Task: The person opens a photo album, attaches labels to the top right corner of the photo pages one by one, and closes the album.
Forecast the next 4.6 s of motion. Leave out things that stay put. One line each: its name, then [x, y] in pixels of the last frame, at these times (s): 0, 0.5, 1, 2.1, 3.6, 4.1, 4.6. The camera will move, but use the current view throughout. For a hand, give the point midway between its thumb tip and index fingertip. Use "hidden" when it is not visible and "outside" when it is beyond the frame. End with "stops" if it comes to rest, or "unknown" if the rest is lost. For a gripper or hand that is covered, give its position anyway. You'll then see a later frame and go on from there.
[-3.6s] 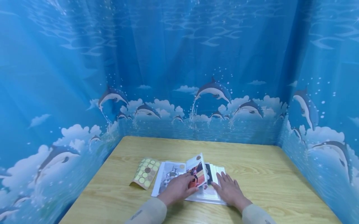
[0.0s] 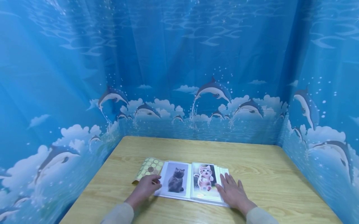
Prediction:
yellow sticker sheet: [149, 170] [151, 171] [151, 172] [151, 172] [169, 164] [181, 166] [187, 170]
round gold sticker: [150, 169] hidden hidden [150, 169] [167, 161] [178, 163] [187, 166]
left hand: [160, 182] [153, 170] [145, 167] [144, 171] [163, 163] [174, 165] [183, 168]

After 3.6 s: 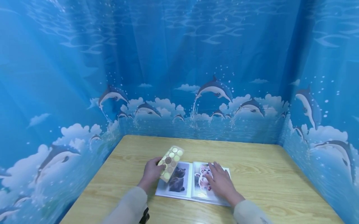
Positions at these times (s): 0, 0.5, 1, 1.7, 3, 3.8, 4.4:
yellow sticker sheet: [170, 164] [182, 165] [188, 170] stops
round gold sticker: [168, 161] [179, 162] [188, 166] [189, 168] stops
left hand: [164, 163] [175, 165] [184, 168] [186, 171] stops

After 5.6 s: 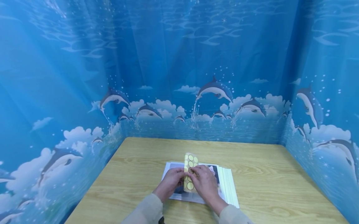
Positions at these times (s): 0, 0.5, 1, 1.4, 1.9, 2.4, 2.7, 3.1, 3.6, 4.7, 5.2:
yellow sticker sheet: [190, 173] [190, 173] [189, 173] [190, 174] [191, 174] [191, 174] [192, 173] [192, 173] [191, 172] [163, 164] [151, 166]
round gold sticker: [190, 171] [190, 170] [190, 170] [191, 169] [191, 169] [191, 169] [192, 169] [193, 169] [198, 165] [200, 167] [201, 168]
right hand: [188, 172] [189, 171] [190, 172] [190, 172] [191, 172] [192, 172] [193, 172] [194, 171] [199, 166] [202, 167] [202, 168]

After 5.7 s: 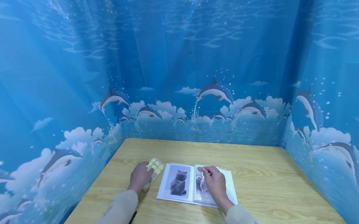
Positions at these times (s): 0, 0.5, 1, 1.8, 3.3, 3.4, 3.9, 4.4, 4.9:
round gold sticker: [200, 169] [199, 168] [197, 166] [191, 164] [188, 167] [188, 167] [188, 169] hidden hidden
left hand: [149, 167] [168, 171] [176, 180] [177, 186] unknown
right hand: [202, 169] [201, 168] [199, 166] [193, 163] [189, 167] [188, 167] [187, 170] [184, 173] [183, 175]

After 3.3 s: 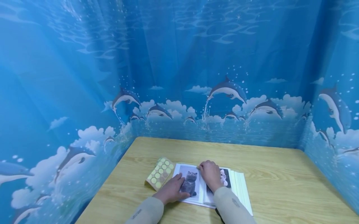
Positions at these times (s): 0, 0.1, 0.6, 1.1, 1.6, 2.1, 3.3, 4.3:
right hand: [199, 167] [198, 168] [197, 171] [194, 174] stops

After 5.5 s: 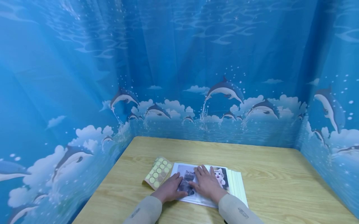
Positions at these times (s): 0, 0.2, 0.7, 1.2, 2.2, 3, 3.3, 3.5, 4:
yellow sticker sheet: [158, 172] [158, 172] [158, 172] [158, 172] [161, 170] [159, 172] [160, 172] [160, 171] [166, 166]
right hand: [191, 176] [192, 176] [195, 177] [199, 179] [204, 180] stops

